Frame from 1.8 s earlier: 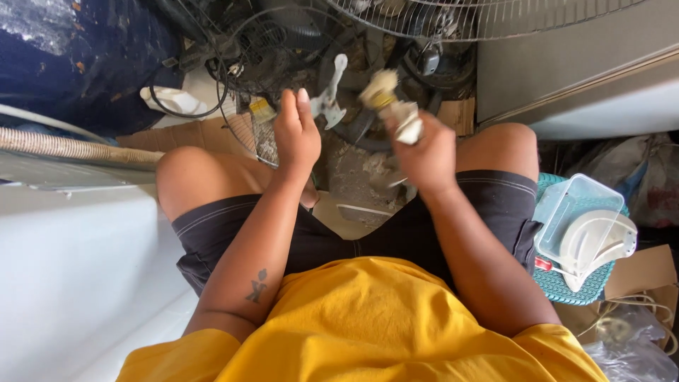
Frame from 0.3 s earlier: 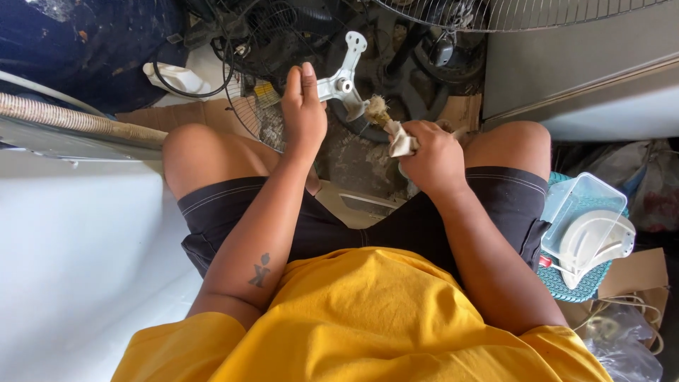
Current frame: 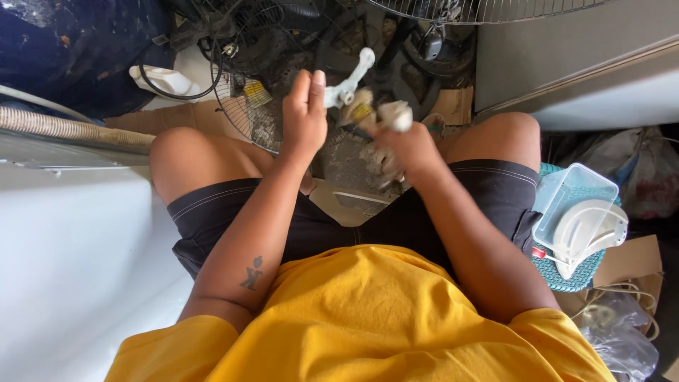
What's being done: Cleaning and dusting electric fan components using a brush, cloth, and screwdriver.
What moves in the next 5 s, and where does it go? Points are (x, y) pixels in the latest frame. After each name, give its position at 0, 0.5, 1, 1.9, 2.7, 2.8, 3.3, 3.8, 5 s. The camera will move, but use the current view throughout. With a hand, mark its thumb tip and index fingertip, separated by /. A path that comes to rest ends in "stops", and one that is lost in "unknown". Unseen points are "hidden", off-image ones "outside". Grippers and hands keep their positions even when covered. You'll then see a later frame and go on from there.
three-armed metal fan hub bracket: (344, 92) (358, 95) (326, 66) (358, 100) (361, 89) (362, 98) (351, 83) (360, 97) (390, 139)
paintbrush with frayed pale bristles: (363, 115) (397, 99) (440, 71) (385, 104) (386, 102) (382, 101) (402, 109) (413, 88) (362, 102)
beige cleaning cloth: (390, 133) (409, 146) (425, 157) (417, 139) (417, 136) (411, 134) (432, 139) (423, 130) (400, 125)
left hand: (321, 79)/(323, 94) (326, 86)/(332, 99) (281, 66)/(296, 85) (310, 74)/(320, 95) (310, 81)/(322, 97) (316, 87)/(329, 101) (300, 77)/(312, 91) (316, 79)/(330, 100) (388, 162)/(393, 135)
right hand: (385, 136)/(384, 127) (407, 123)/(412, 110) (445, 99)/(439, 97) (393, 135)/(404, 117) (391, 132)/(400, 119) (387, 125)/(392, 116) (412, 135)/(416, 128) (401, 129)/(406, 110) (386, 143)/(398, 101)

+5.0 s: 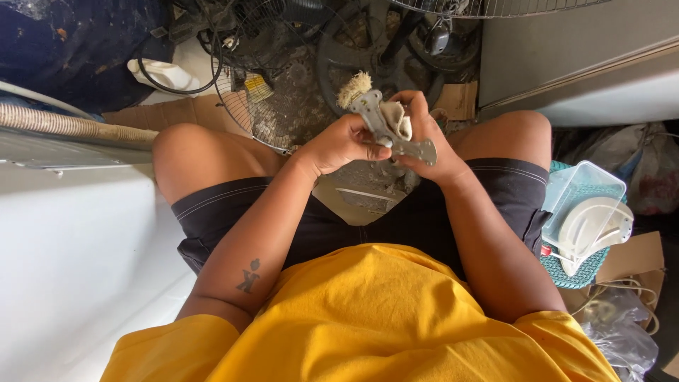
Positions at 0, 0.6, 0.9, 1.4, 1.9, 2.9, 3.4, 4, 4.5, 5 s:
three-armed metal fan hub bracket: (386, 136) (360, 85) (372, 93) (378, 96) (381, 100) (372, 92) (371, 91) (376, 101) stops
paintbrush with frayed pale bristles: (358, 98) (313, 73) (335, 84) (333, 89) (341, 98) (332, 80) (338, 79) (338, 87) (336, 85) (343, 81)
beige cleaning cloth: (397, 121) (422, 140) (391, 112) (403, 113) (398, 116) (404, 136) (398, 106) (392, 124) stops
left hand: (384, 159)/(390, 131) (378, 105)/(365, 94) (387, 112)/(378, 92) (375, 117)/(379, 88) (373, 117)/(380, 89) (381, 109)/(377, 90) (373, 116)/(371, 103) (380, 121)/(374, 109) (388, 115)/(382, 96) (379, 120)/(381, 97)
right hand: (383, 140)/(394, 96) (450, 108)/(461, 94) (387, 116)/(400, 108) (390, 118)/(393, 103) (385, 118)/(390, 101) (424, 106)/(414, 95) (388, 113)/(380, 97) (385, 114)/(381, 103) (403, 115)/(399, 109) (390, 117)/(391, 102)

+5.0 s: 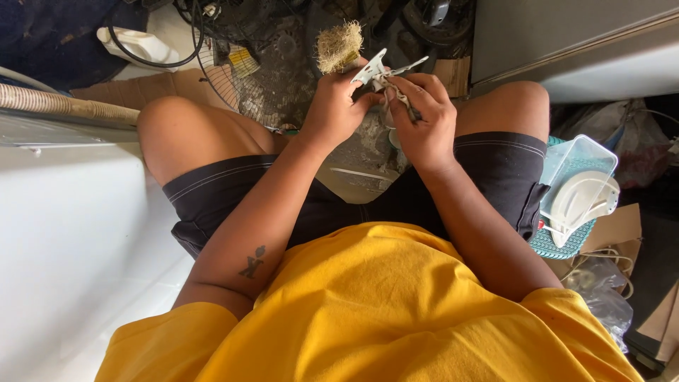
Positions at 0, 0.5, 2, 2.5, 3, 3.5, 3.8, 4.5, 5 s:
three-armed metal fan hub bracket: (381, 76) (384, 80) (377, 76) (379, 82) (379, 82) (381, 87) (378, 81) (383, 93) (382, 89)
paintbrush with frayed pale bristles: (342, 56) (346, 61) (339, 54) (344, 59) (350, 60) (357, 66) (355, 61) (361, 65) (365, 66)
beige cleaning cloth: (398, 101) (391, 104) (413, 118) (396, 103) (395, 98) (397, 106) (388, 100) (409, 114) (387, 108)
left hand: (380, 99)/(383, 74) (380, 101)/(387, 75) (388, 97)/(373, 90) (391, 104)/(374, 94) (383, 106)/(372, 94) (382, 109)/(375, 96) (379, 107)/(370, 102) (387, 112)/(375, 104) (374, 117)/(370, 111)
right hand: (392, 96)/(393, 80) (387, 108)/(387, 87) (438, 86)/(423, 80) (394, 96)/(394, 85) (386, 94)/(390, 84) (386, 99)/(389, 91) (382, 104)/(380, 94) (413, 96)/(425, 89) (382, 114)/(380, 106)

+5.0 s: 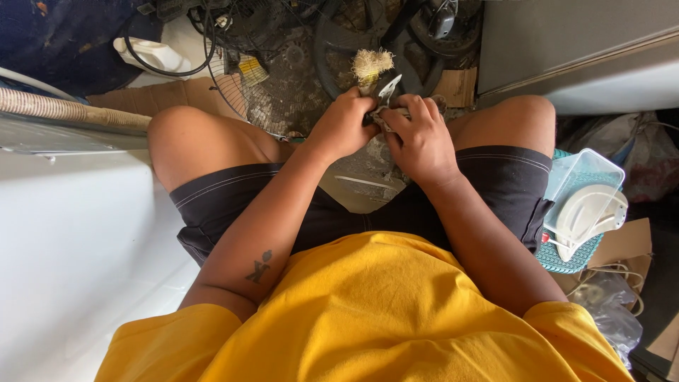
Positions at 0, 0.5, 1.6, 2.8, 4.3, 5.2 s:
three-armed metal fan hub bracket: (386, 98) (385, 98) (384, 90) (380, 86) (374, 66) (366, 80)
paintbrush with frayed pale bristles: (369, 75) (368, 74) (349, 60) (349, 59) (323, 40) (333, 64)
beige cleaning cloth: (390, 117) (398, 125) (403, 114) (404, 108) (395, 142) (393, 85)
left hand: (379, 125)/(375, 120) (383, 124)/(373, 123) (405, 108)/(369, 120) (408, 109)/(382, 121) (376, 80)/(368, 88) (391, 93)/(375, 114)
right hand: (386, 122)/(384, 115) (395, 122)/(391, 110) (403, 108)/(401, 103) (397, 103)/(392, 84) (411, 115)/(396, 115) (378, 100)/(387, 90)

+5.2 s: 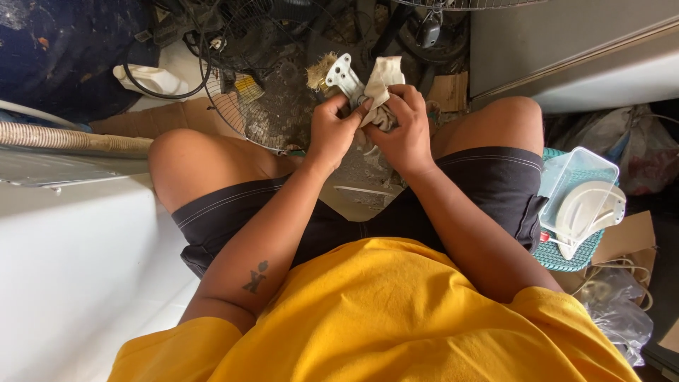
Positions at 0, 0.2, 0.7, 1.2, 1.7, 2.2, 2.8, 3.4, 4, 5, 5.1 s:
three-armed metal fan hub bracket: (354, 90) (356, 92) (366, 93) (385, 95) (412, 86) (379, 91) (401, 108) (365, 97) (372, 78) (370, 98) (372, 94)
paintbrush with frayed pale bristles: (321, 76) (326, 83) (335, 87) (351, 101) (345, 92) (359, 104) (370, 92) (322, 70) (315, 71) (337, 79) (335, 79)
beige cleaning cloth: (381, 93) (384, 92) (385, 99) (396, 93) (395, 121) (399, 85) (387, 148) (405, 112) (374, 119) (386, 88) (381, 95)
left hand: (379, 102)/(365, 123) (377, 103)/(363, 127) (370, 101)/(368, 113) (387, 126)/(390, 104) (372, 119)/(381, 92) (366, 111)/(380, 131) (387, 115)/(369, 123) (352, 94)/(332, 105) (313, 67)/(335, 95) (363, 96)/(362, 117) (359, 94)/(358, 115)
right hand: (367, 109)/(376, 99) (373, 106)/(381, 107) (370, 114)/(379, 118) (379, 113)/(388, 106) (408, 93)/(400, 101) (385, 100)/(391, 108) (398, 114)/(384, 116) (414, 92)/(403, 102) (393, 97)/(397, 97) (389, 78)/(394, 84) (379, 87)/(386, 91)

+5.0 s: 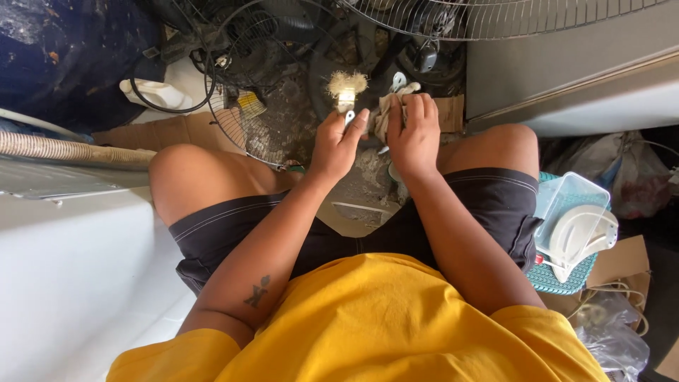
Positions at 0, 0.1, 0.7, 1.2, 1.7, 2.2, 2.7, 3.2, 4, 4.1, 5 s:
three-armed metal fan hub bracket: (377, 117) (379, 113) (374, 113) (384, 132) (378, 120) (371, 125) (374, 117) (360, 112) (347, 113) (348, 114) (338, 108)
paintbrush with frayed pale bristles: (346, 98) (344, 97) (339, 97) (361, 107) (346, 102) (342, 105) (339, 97) (318, 91) (306, 93) (308, 94) (295, 86)
beige cleaning cloth: (393, 108) (387, 114) (387, 118) (417, 112) (396, 117) (399, 113) (378, 133) (414, 116) (353, 134) (353, 137) (349, 146)
left hand: (370, 114)/(368, 134) (367, 113)/(364, 132) (362, 110)/(357, 128) (380, 122)/(375, 140) (369, 115)/(366, 136) (360, 114)/(362, 138) (357, 111)/(353, 131) (338, 96)/(346, 120) (325, 100)/(334, 125) (328, 101)/(337, 126) (319, 93)/(330, 116)
right hand: (395, 99)/(400, 104) (386, 107)/(392, 111) (368, 130)/(367, 129) (431, 92)/(431, 93) (399, 111)/(398, 106) (397, 112)/(397, 106) (378, 134)/(375, 124) (452, 104)/(441, 105) (355, 154)/(349, 137) (359, 153)/(355, 134) (357, 156)/(357, 143)

